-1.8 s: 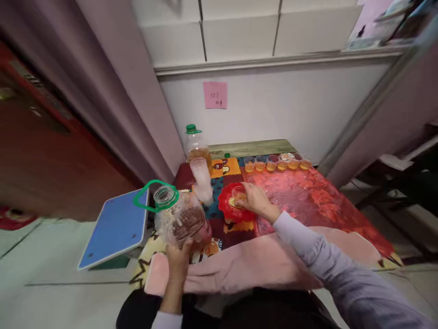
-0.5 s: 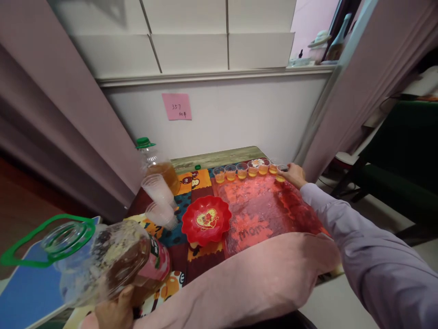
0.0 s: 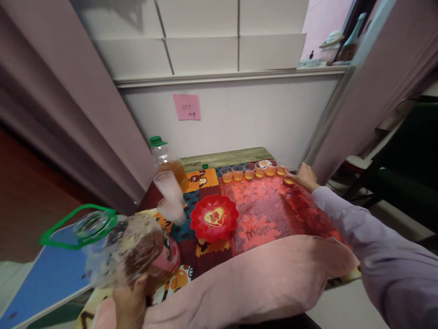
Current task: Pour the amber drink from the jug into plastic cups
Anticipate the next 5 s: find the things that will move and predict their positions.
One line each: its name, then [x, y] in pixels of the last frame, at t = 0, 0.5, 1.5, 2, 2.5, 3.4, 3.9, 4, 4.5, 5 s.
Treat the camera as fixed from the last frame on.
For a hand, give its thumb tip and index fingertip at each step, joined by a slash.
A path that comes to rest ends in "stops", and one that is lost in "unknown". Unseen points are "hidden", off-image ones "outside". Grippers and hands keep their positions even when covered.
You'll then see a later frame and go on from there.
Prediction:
open plastic jug with green handle: [130, 250] [147, 249] [151, 246] [142, 248] [140, 251] [157, 245] [164, 247] [166, 247] [170, 245] [173, 246]
clear plastic cup: hidden hidden [170, 190] [220, 209] [219, 215] stops
left hand: [145, 265]/[137, 257] [149, 275]/[141, 256] [152, 278]/[144, 256] [152, 271]/[146, 259] [149, 276]/[137, 249] [166, 264]/[132, 244] [168, 268]/[138, 242] [170, 267]/[141, 241] [173, 264]/[143, 238] [174, 264]/[148, 235]
right hand: [287, 176]/[301, 167] [204, 198]/[201, 196] [176, 198]/[176, 199] [224, 215]/[223, 216] [221, 215]/[222, 202] [166, 278]/[177, 234] [171, 275]/[172, 243] [171, 274]/[172, 244] [171, 269]/[172, 249] [177, 266]/[170, 251]

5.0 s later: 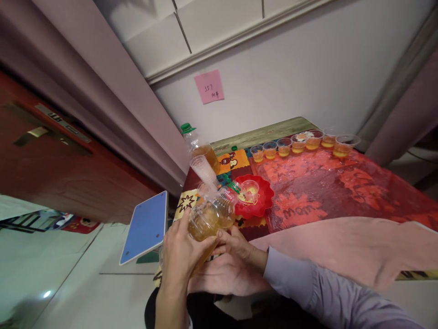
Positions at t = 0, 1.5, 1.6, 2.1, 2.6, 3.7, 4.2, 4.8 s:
left hand: [214, 232]/[190, 208] [214, 226]/[195, 203] [215, 226]/[195, 202] [216, 224]/[197, 201] stops
right hand: [215, 233]/[209, 221] [221, 225]/[210, 224] [221, 225]/[210, 225] [223, 223]/[210, 222] stops

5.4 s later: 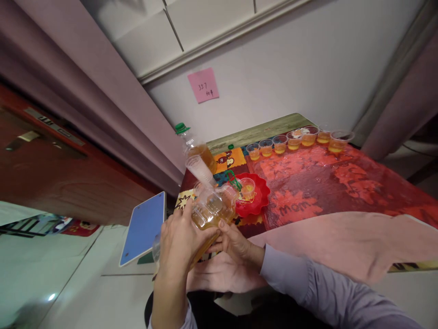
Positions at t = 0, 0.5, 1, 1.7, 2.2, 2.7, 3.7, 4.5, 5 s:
open plastic jug with green handle: [212, 210] [212, 210] [212, 211] [211, 210] [184, 215] [185, 215] [185, 215] [182, 215] [181, 216]
clear plastic cup: [247, 189] [247, 189] [247, 189] [247, 189] [247, 189] [247, 189] [242, 187] [315, 139] [314, 142]
left hand: [213, 223]/[193, 199] [214, 224]/[193, 199] [213, 224]/[193, 200] [213, 224]/[192, 199] [192, 221]/[171, 212] unknown
right hand: [219, 221]/[207, 222] [220, 221]/[207, 221] [220, 221]/[207, 221] [218, 221]/[208, 221] [211, 234]/[210, 210] [211, 227]/[212, 217] [239, 191]/[239, 172] [307, 140]/[317, 127] [308, 142]/[319, 131]

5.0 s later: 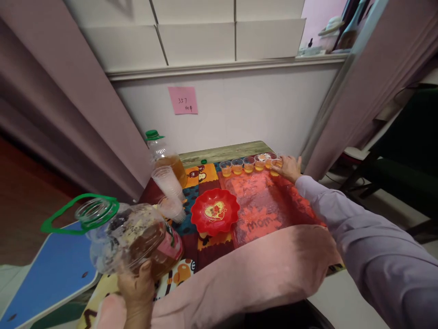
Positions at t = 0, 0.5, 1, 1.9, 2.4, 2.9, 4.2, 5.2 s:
open plastic jug with green handle: [136, 241] [140, 244] [140, 244] [140, 244] [147, 241] [147, 242] [141, 243] [162, 241]
clear plastic cup: hidden hidden hidden hidden hidden [175, 209] [217, 203] [216, 205]
left hand: [149, 256]/[130, 242] [168, 274]/[145, 266] [202, 184]/[222, 214] [163, 270]/[114, 261] [160, 267]/[141, 256] [159, 267]/[142, 255] [156, 260]/[133, 239] [167, 264]/[134, 240]
right hand: [271, 166]/[279, 159] [254, 190]/[261, 202] [248, 177]/[238, 209] [178, 230]/[181, 223] [178, 212]/[178, 216] [178, 210]/[178, 212] [215, 207]/[218, 188] [181, 265]/[180, 232]

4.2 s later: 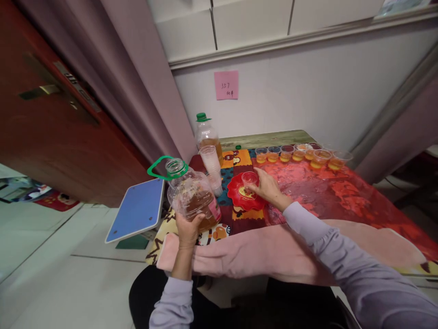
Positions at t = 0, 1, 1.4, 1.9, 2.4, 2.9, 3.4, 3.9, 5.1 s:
open plastic jug with green handle: [193, 197] [211, 198] [213, 201] [217, 198] [219, 195] stops
left hand: [203, 213]/[184, 196] [211, 217]/[187, 195] [212, 219]/[191, 194] [215, 214]/[197, 190] [217, 211]/[199, 188] [217, 208]/[200, 186] stops
right hand: [248, 186]/[252, 169] [224, 218]/[220, 197] [226, 209]/[215, 208] [231, 204]/[218, 205] [233, 201]/[219, 205] [235, 199]/[218, 206] stops

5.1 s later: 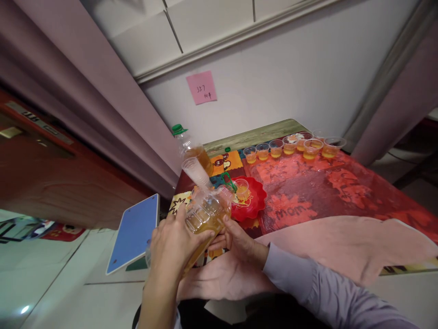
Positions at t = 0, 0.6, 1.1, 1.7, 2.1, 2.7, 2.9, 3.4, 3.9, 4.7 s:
open plastic jug with green handle: [206, 215] [206, 215] [187, 216] [177, 231] [175, 230] [173, 227] [173, 230] [171, 230] [178, 230] [181, 228]
clear plastic cup: [241, 190] [241, 190] [241, 190] [241, 190] [241, 190] [238, 184] [260, 164] [293, 152] [292, 157] [292, 157]
left hand: [206, 228]/[187, 208] [207, 228]/[188, 209] [191, 228]/[169, 216] [187, 246]/[169, 232] unknown
right hand: [223, 215]/[208, 226] [222, 216]/[208, 223] [221, 218]/[212, 214] [217, 228]/[212, 222] [238, 194]/[241, 178] [234, 187]/[241, 175] [255, 167]/[263, 157] [286, 151]/[297, 145] [277, 145]/[285, 137] [204, 200]/[205, 202]

